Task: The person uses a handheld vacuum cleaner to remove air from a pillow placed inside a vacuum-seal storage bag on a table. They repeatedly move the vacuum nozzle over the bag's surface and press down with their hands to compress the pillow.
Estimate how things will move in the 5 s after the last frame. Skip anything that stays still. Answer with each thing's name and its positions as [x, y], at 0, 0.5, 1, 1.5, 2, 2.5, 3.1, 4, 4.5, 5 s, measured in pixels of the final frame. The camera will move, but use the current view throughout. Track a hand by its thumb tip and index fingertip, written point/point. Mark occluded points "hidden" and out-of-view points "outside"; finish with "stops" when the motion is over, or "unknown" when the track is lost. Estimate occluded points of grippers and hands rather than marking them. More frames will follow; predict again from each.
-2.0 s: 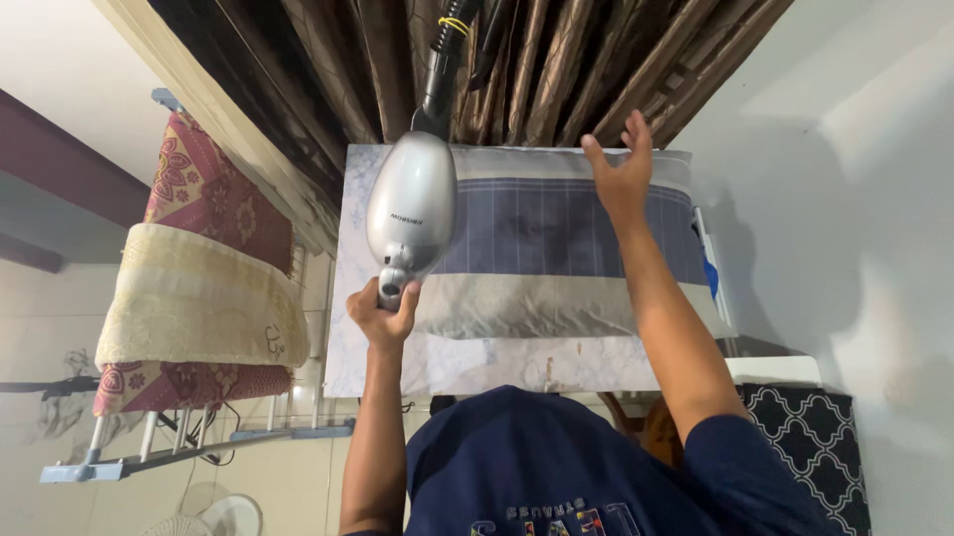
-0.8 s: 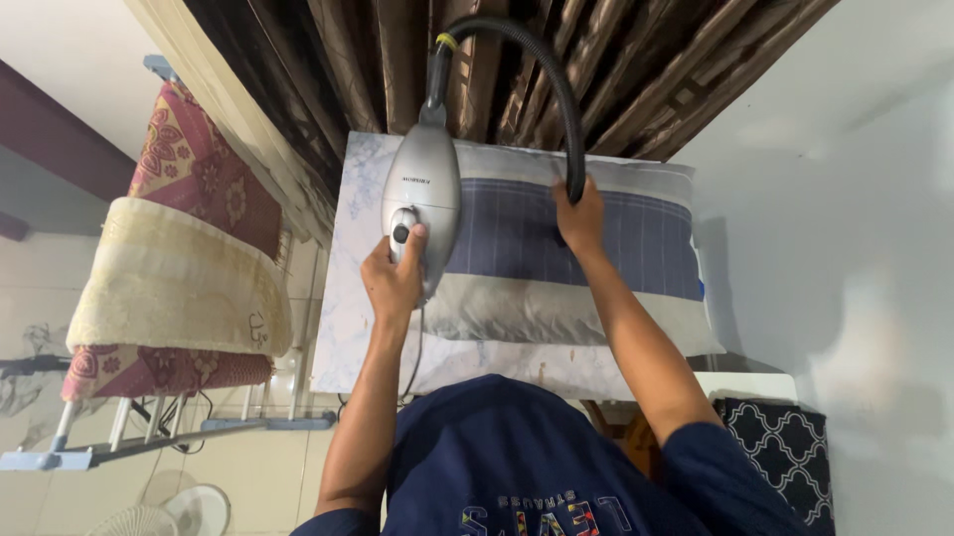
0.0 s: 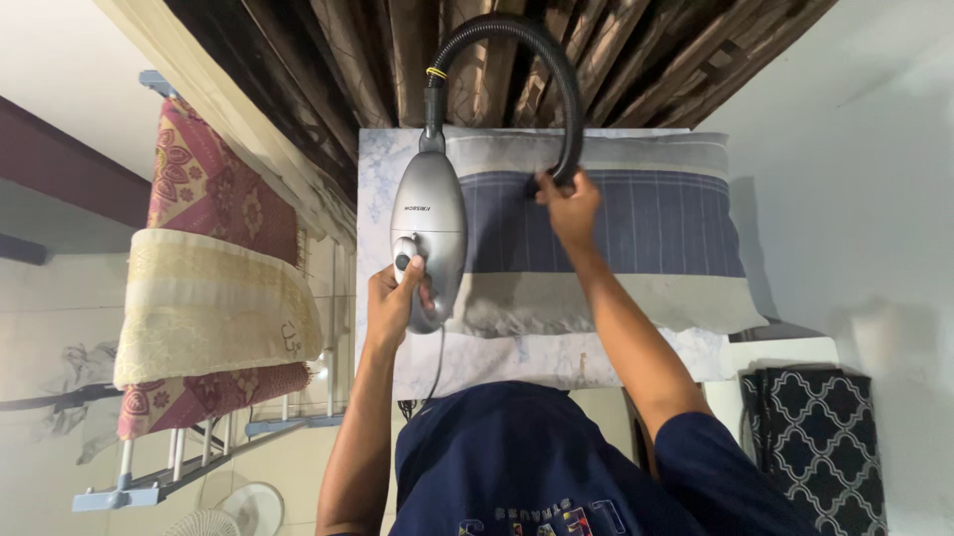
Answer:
silver handheld vacuum cleaner with black hose: [429, 213] [456, 223] [442, 220] [465, 211] [569, 210] [649, 222] [635, 223] [423, 237] [533, 224] [640, 231]
left hand: [420, 257]/[427, 282] [456, 257]/[448, 292] [459, 252]/[455, 288] [478, 233]/[471, 277] [592, 233]/[573, 270] [684, 249]/[660, 281] [663, 255]/[636, 280] [442, 264]/[433, 294] [551, 254]/[533, 280] [669, 262]/[642, 287]
right hand: [541, 173]/[555, 170] [556, 229]/[563, 205] [482, 194]/[491, 179] [540, 172]/[553, 157] [640, 181]/[654, 171] [714, 197]/[728, 189] [704, 192]/[708, 189] [486, 211]/[497, 196] [605, 205]/[621, 196] [709, 216]/[724, 211]

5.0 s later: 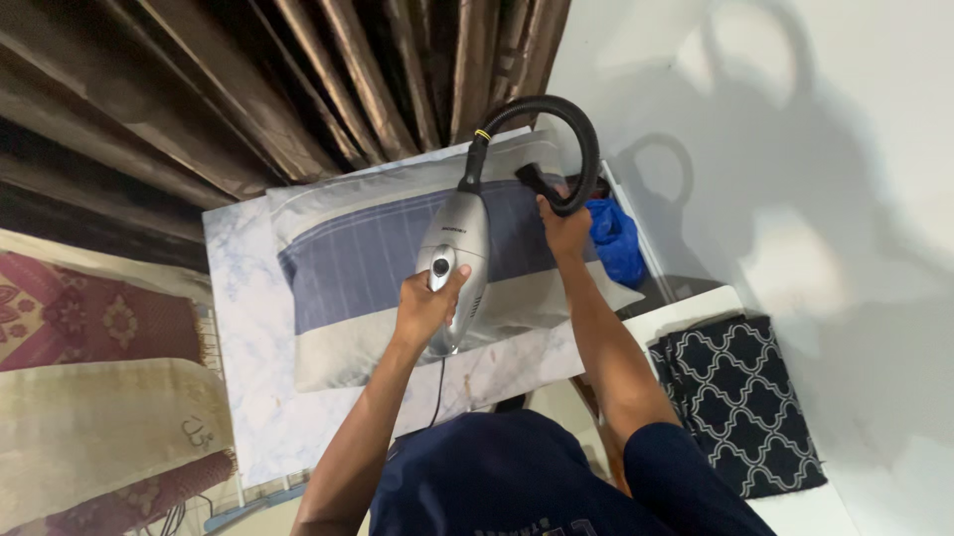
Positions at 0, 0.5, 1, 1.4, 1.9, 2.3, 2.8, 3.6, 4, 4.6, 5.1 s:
silver handheld vacuum cleaner with black hose: [458, 238] [475, 247] [351, 287] [248, 319] [297, 300] [414, 263] [463, 252] [300, 316] [243, 346] [373, 282] [479, 263]
left hand: [466, 269]/[450, 300] [485, 279]/[470, 303] [341, 326]/[338, 354] [238, 362]/[244, 387] [294, 337]/[296, 365] [417, 298]/[414, 322] [475, 281]/[462, 311] [289, 357]/[298, 384] [244, 379]/[254, 403] [372, 314]/[371, 342] [491, 295]/[476, 324]
right hand: [539, 198]/[554, 189] [559, 206]/[563, 203] [431, 229]/[443, 221] [309, 281]/[318, 271] [375, 269]/[389, 251] [489, 226]/[504, 212] [555, 220]/[569, 208] [377, 268]/[393, 253] [321, 307]/[333, 288] [459, 253]/[476, 240] [555, 243]/[572, 233]

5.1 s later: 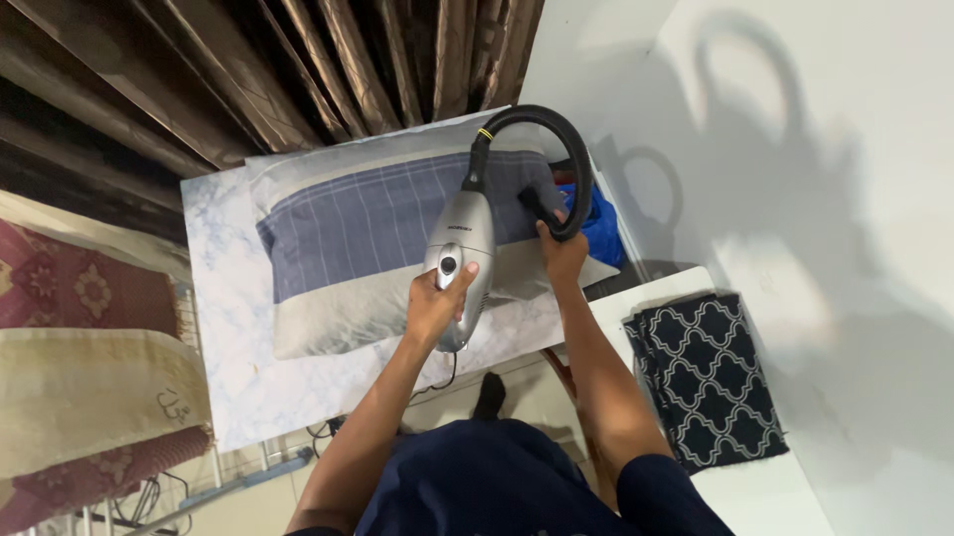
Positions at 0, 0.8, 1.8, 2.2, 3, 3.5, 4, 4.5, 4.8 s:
silver handheld vacuum cleaner with black hose: [462, 238] [362, 266] [345, 280] [451, 262] [377, 260] [264, 279] [343, 228] [484, 194] [480, 197]
left hand: [472, 266]/[457, 296] [365, 300]/[358, 326] [347, 314]/[343, 340] [458, 294]/[449, 318] [378, 301]/[370, 323] [261, 316]/[261, 338] [333, 250]/[343, 275] [495, 209]/[490, 237] [493, 216]/[485, 244]
right hand: [539, 222]/[556, 212] [431, 252]/[445, 237] [429, 275]/[437, 262] [522, 266]/[533, 254] [448, 241]/[461, 228] [331, 251]/[345, 234] [421, 186]/[434, 173] [558, 169]/[566, 164] [545, 151]/[548, 154]

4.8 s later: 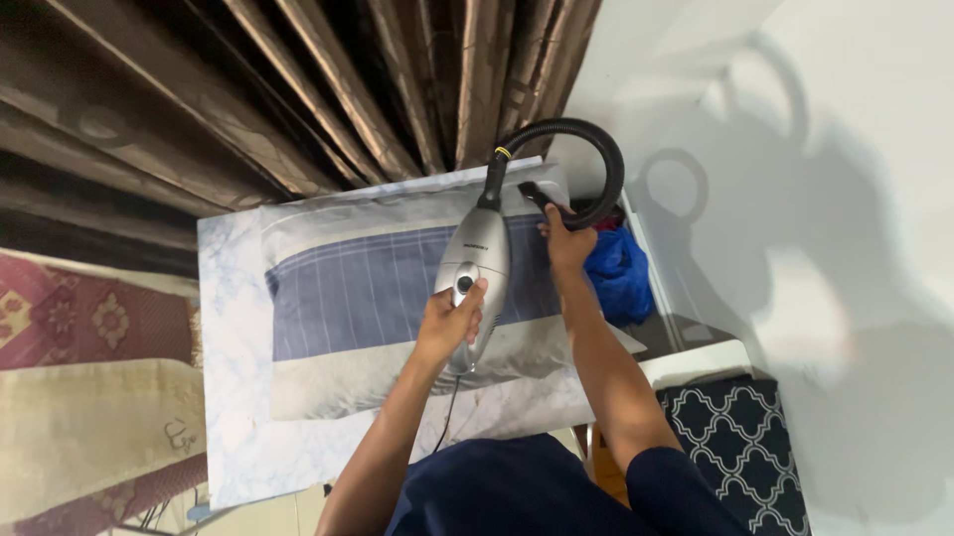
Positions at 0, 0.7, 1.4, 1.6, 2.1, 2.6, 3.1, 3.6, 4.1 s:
silver handheld vacuum cleaner with black hose: [477, 253] [434, 260] [357, 291] [370, 279] [458, 283] [417, 284] [394, 296] [427, 290] [496, 294]
left hand: [484, 282]/[476, 309] [439, 285]/[438, 313] [363, 327]/[355, 355] [376, 317]/[368, 341] [459, 324]/[442, 351] [418, 329]/[405, 350] [402, 333]/[392, 359] [445, 325]/[428, 345] [507, 330]/[487, 358]
right hand: [550, 205]/[553, 206] [537, 213]/[552, 204] [425, 258]/[436, 249] [441, 260]/[456, 248] [555, 254]/[570, 247] [483, 262]/[489, 258] [440, 275]/[447, 268] [486, 262]/[492, 264] [563, 274]/[572, 270]

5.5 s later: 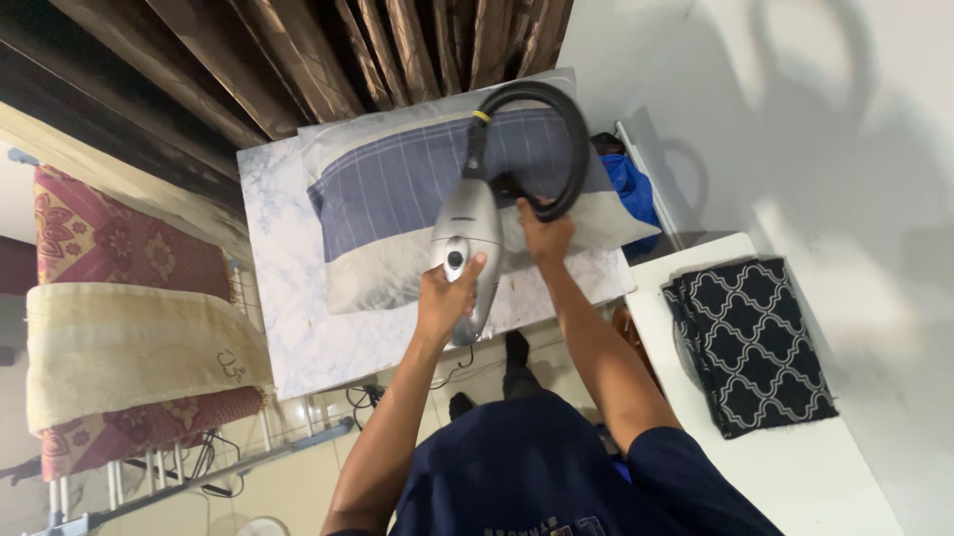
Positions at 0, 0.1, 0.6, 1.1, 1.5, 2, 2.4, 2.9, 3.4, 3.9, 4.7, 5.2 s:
silver handheld vacuum cleaner with black hose: [467, 228] [451, 234] [498, 238] [558, 239] [556, 234] [475, 243] [441, 242] [444, 192] [385, 197] [322, 211] [470, 177] [442, 192]
left hand: [480, 258]/[472, 281] [466, 265]/[460, 289] [513, 267]/[502, 295] [578, 264]/[561, 290] [579, 260]/[566, 287] [504, 270]/[504, 297] [468, 266]/[471, 294] [455, 216]/[444, 247] [386, 221]/[381, 252] [333, 228]/[335, 254] [486, 194]/[475, 225] [461, 210]/[457, 237]
right hand: [521, 201]/[527, 201] [500, 212]/[504, 214] [568, 222]/[575, 217] [626, 233]/[637, 226] [634, 231]/[647, 226] [515, 226]/[519, 215] [509, 192]/[520, 179] [542, 144]/[555, 156] [510, 141]/[517, 116] [419, 170]/[403, 144] [556, 136]/[557, 142] [531, 140]/[548, 114]

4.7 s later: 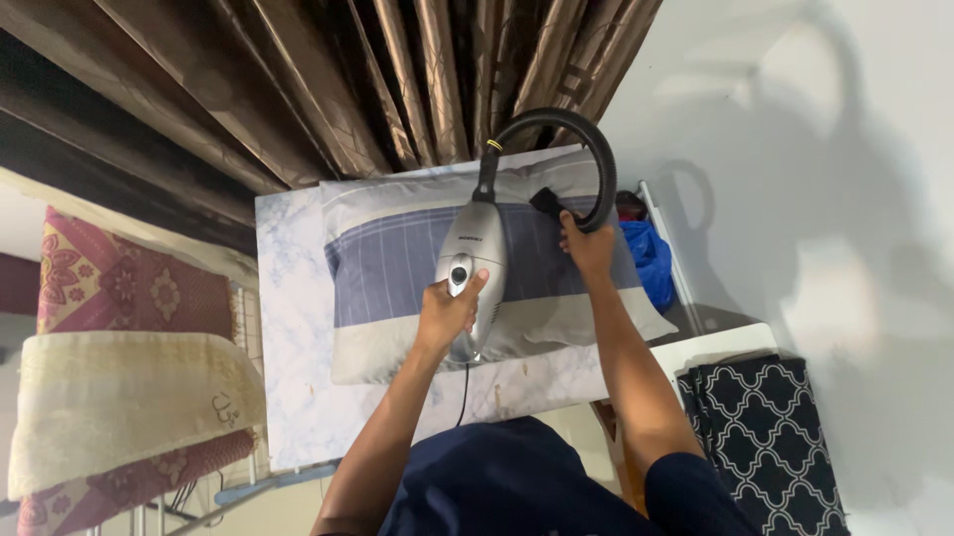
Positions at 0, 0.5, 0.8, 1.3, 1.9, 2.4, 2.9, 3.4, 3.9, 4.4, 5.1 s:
silver handheld vacuum cleaner with black hose: [473, 247] [442, 260] [430, 264] [341, 273] [384, 285] [341, 286] [391, 316] [364, 329] [416, 340] [363, 345] [327, 307]
left hand: [484, 274]/[470, 304] [457, 287]/[451, 314] [439, 294]/[432, 323] [342, 302]/[341, 329] [369, 323]/[355, 349] [340, 323]/[334, 354] [384, 356]/[374, 382] [375, 368]/[374, 393] [420, 383]/[409, 410] [369, 385]/[369, 409] [324, 340]/[321, 366]
right hand: [565, 213]/[565, 217] [538, 215]/[559, 191] [528, 197]/[530, 213] [406, 218]/[418, 238] [506, 240]/[504, 259] [407, 258]/[409, 277] [502, 263]/[497, 286] [423, 319]/[426, 340] [510, 319]/[509, 341] [441, 330]/[447, 349] [414, 258]/[422, 280]

